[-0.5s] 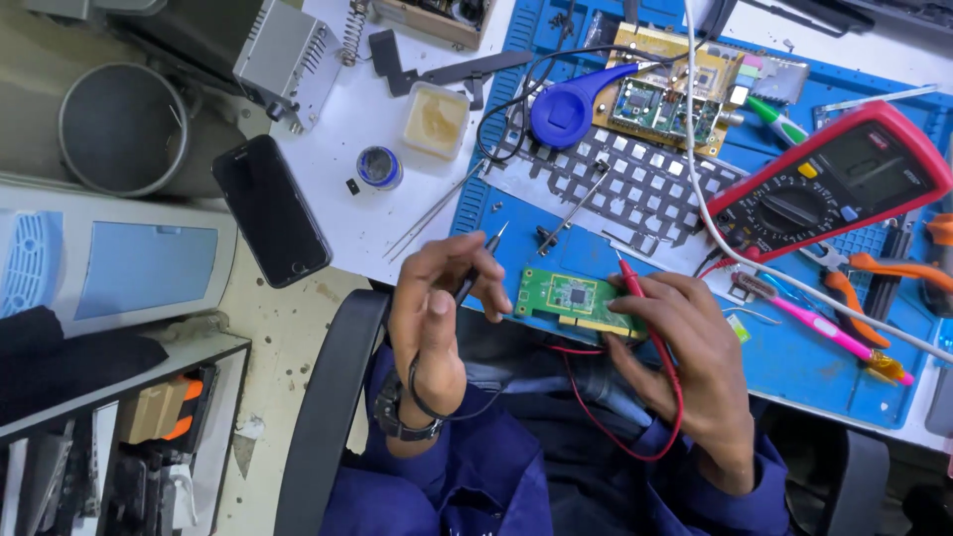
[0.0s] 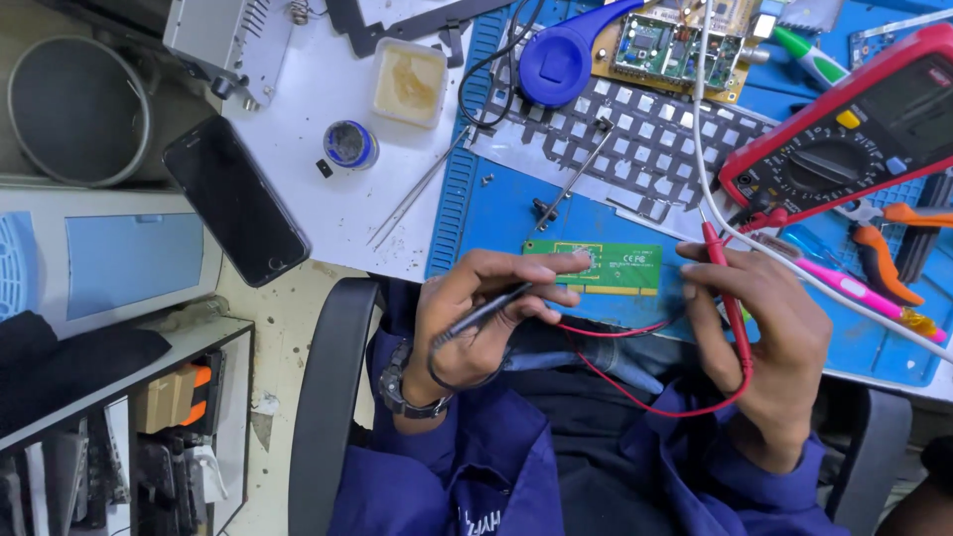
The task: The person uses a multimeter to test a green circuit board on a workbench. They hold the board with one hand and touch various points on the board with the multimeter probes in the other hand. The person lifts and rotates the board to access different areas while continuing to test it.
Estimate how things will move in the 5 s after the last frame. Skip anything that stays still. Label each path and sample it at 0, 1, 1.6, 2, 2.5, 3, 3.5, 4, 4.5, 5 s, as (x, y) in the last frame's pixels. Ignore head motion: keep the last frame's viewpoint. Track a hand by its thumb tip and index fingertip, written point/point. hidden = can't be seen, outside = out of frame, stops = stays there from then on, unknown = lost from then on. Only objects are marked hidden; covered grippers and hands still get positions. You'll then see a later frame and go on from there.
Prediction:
green circuit board: (599, 266) (608, 244) (600, 247) (600, 245) (597, 248) (598, 237) (596, 234) (593, 233) (587, 229) (583, 227)
red multimeter probe: (725, 283) (698, 279) (692, 290) (695, 286) (697, 292) (739, 321) (697, 291) (681, 282) (673, 296) (678, 296)
black multimeter probe: (485, 311) (518, 277) (511, 313) (511, 305) (511, 306) (511, 308) (511, 310) (513, 310) (510, 306) (507, 304)
left hand: (531, 294)/(548, 278) (548, 277)/(527, 269) (544, 307)/(523, 294) (541, 305)/(522, 285) (541, 297)/(522, 287) stops
right hand: (690, 283)/(687, 276) (673, 276)/(668, 253) (667, 289)/(668, 265) (671, 290)/(672, 268) (674, 294)/(668, 274) (711, 308)/(690, 309) (655, 282)/(671, 274) (628, 266)/(642, 260) (621, 277)/(628, 272) (629, 280)/(640, 274)

